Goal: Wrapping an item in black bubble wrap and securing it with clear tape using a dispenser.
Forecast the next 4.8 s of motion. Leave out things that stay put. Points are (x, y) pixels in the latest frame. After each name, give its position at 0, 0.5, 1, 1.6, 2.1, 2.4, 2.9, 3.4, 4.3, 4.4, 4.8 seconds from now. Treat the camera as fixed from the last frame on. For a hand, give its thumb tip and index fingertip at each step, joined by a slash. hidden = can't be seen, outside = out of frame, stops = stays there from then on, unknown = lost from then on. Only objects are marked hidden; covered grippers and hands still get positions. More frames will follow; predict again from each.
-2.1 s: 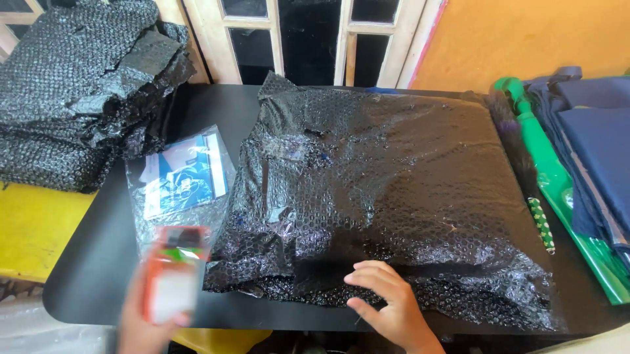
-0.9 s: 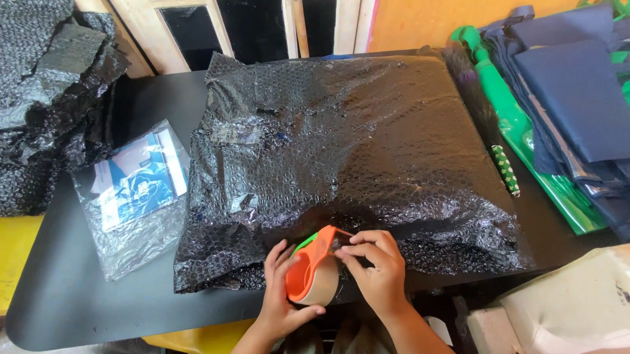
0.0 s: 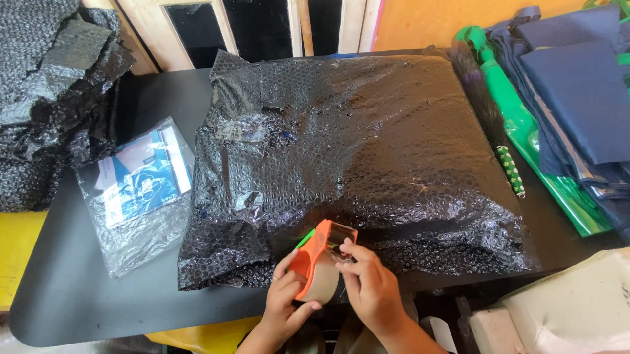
orange tape dispenser with tape roll: (321, 263) (325, 283) (324, 294) (323, 316) (258, 322) (83, 267) (98, 275) stops
strip of clear tape: hidden hidden (389, 284) (375, 286) (341, 302) (360, 279) (339, 230) (321, 194) (245, 210) (241, 209) (238, 209)
left hand: (320, 305)/(303, 299) (322, 323)/(304, 311) (322, 335)/(291, 322) (303, 352)/(282, 338) (225, 298)/(280, 292) (124, 292)/(91, 332) (204, 274)/(169, 258) (262, 264)/(260, 269) (250, 230)/(220, 207) (251, 231)/(212, 202) (258, 232)/(213, 203)
right hand: (344, 263)/(347, 265) (361, 271)/(377, 279) (414, 267)/(435, 277) (377, 260)/(393, 266) (348, 283)/(362, 290) (373, 286)/(378, 282) (342, 245)/(345, 219) (322, 216)/(327, 193) (254, 236)/(251, 208) (250, 226)/(235, 210) (249, 223)/(228, 213)

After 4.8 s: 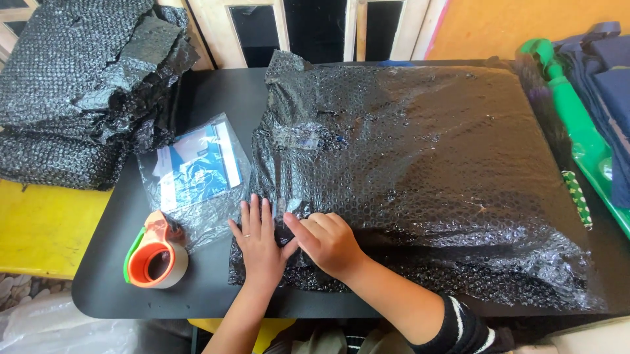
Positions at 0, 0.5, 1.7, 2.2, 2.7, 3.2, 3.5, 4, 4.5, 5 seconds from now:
strip of clear tape: (293, 210) (305, 191) (286, 179) (280, 149) (312, 143) (514, 152) (487, 277) (408, 316) (390, 313) (389, 305)
small scrap of clear tape: hidden hidden hidden hidden hidden (399, 239) (390, 333) (279, 332) hidden hidden
left hand: (304, 234)/(266, 201) (305, 236)/(267, 202) (305, 239)/(264, 205) (305, 239)/(264, 204) (305, 241)/(263, 205) (294, 253)/(265, 223) outside/(370, 312) (273, 343)/(273, 339) (192, 326)/(194, 328) (202, 312)/(200, 307)
right hand: (300, 225)/(285, 213) (306, 223)/(314, 188) (301, 222)/(294, 169) (299, 212)/(288, 138) (309, 192)/(320, 109) (421, 235)/(512, 168) (407, 335)/(462, 297) outside/(417, 319) outside/(396, 320) outside/(392, 309)

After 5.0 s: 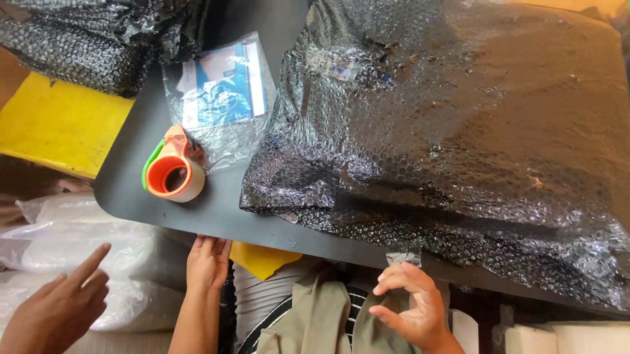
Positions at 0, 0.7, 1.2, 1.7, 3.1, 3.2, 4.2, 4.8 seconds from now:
strip of clear tape: (404, 259) (389, 252) (392, 252) (381, 256) (426, 21) (419, 17) (405, 2) (384, 10)
left hand: (214, 232)/(212, 227) (162, 245)/(164, 239) (171, 223)/(176, 214) (173, 232)/(149, 237) (347, 97)/(370, 61) (347, 97)/(369, 63) (356, 89)/(359, 60) (358, 97)/(357, 90)
right hand: (373, 308)/(407, 262) (363, 303)/(393, 256) (365, 303)/(395, 257) (376, 291)/(387, 276) (422, 71)/(443, 11) (417, 66)/(440, 6) (415, 21)/(417, 2) (401, 18)/(406, 20)

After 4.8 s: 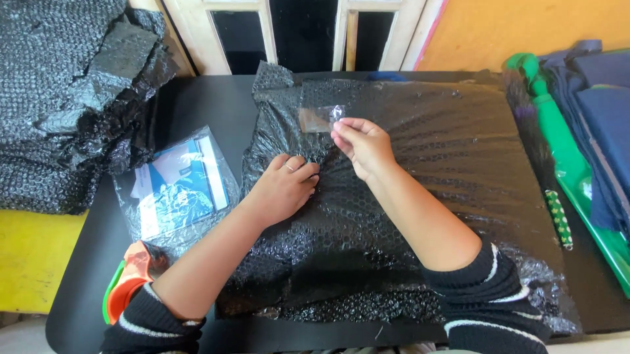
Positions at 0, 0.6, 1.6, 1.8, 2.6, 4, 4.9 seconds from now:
package in black bubble wrap: (389, 197) (389, 197) (389, 197) (389, 197) (389, 197) (375, 147) (375, 151)
strip of clear tape: (321, 119) (316, 138) (317, 151) (320, 149) (320, 149) hidden hidden
left hand: (313, 188)/(311, 181) (311, 188)/(311, 182) (309, 192)/(309, 153) (310, 192)/(308, 152) (312, 185)/(296, 141) (282, 205)/(240, 168) (339, 235)/(337, 217)
right hand: (336, 123)/(341, 121) (329, 142)/(335, 141) (321, 161)/(319, 141) (313, 190)/(323, 152) (348, 170)/(360, 120) (485, 210)/(515, 175) (499, 205)/(489, 200)

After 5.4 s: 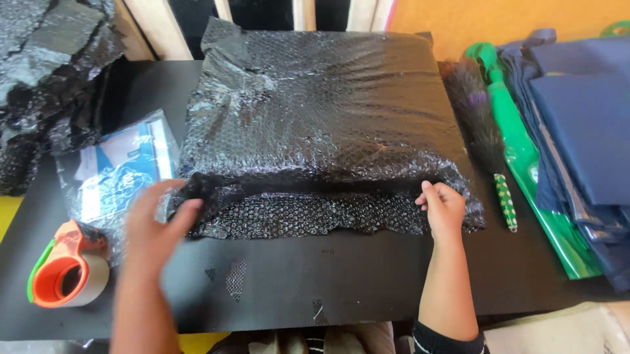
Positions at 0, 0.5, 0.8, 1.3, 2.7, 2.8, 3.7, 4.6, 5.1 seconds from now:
orange tape dispenser with tape roll: (69, 269) (77, 262) (78, 264) (289, 254) (295, 254) (297, 255) (300, 263) (306, 279) (309, 278)
package in black bubble wrap: (323, 133) (318, 137) (318, 137) (312, 140) stops
strip of clear tape: hidden hidden hidden hidden hidden hidden hidden (340, 256) (338, 243)
left hand: (201, 206)/(184, 185) (104, 280)/(24, 255) (95, 288)/(25, 266) (284, 297)/(253, 231) (290, 296)/(279, 269) (289, 297)/(285, 281) (299, 310)/(294, 292) (295, 328)/(277, 313) (300, 320)/(283, 312)
right hand: (426, 183)/(421, 198) (419, 187)/(415, 198) (414, 187)/(411, 199) (365, 210)/(366, 201) (305, 238)/(305, 240) (305, 239)/(304, 241) (297, 268)/(310, 277) (358, 237)/(374, 246) (334, 229)/(352, 234)

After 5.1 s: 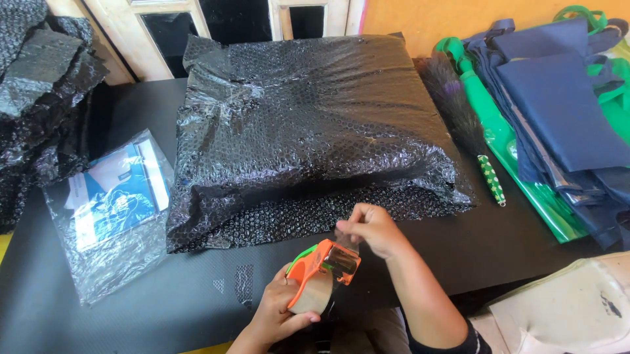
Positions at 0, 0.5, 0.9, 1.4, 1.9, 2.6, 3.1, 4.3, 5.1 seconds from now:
orange tape dispenser with tape roll: (319, 276) (321, 276) (318, 283) (313, 286) (315, 285) (316, 281) (314, 281) (321, 292) (327, 291)
strip of clear tape: (345, 236) (350, 244) (384, 260) (479, 296) (478, 298) (479, 293) stops
strip of clear tape: hidden hidden hidden hidden hidden hidden hidden (371, 286) (358, 260)
left hand: (319, 314)/(300, 310) (320, 316)/(299, 312) (317, 317)/(300, 315) (315, 319)/(299, 317) (318, 320)/(301, 316) (321, 319)/(322, 305) (324, 321)/(316, 305) (327, 330)/(304, 320) (331, 326)/(307, 325)
right hand: (338, 225)/(356, 226) (345, 235)/(361, 242) (393, 247)/(401, 245) (472, 283)/(477, 285) (470, 284)/(500, 278) (337, 268)/(352, 242) (338, 268)/(340, 272) (386, 275)/(408, 287) (351, 251)/(368, 258)

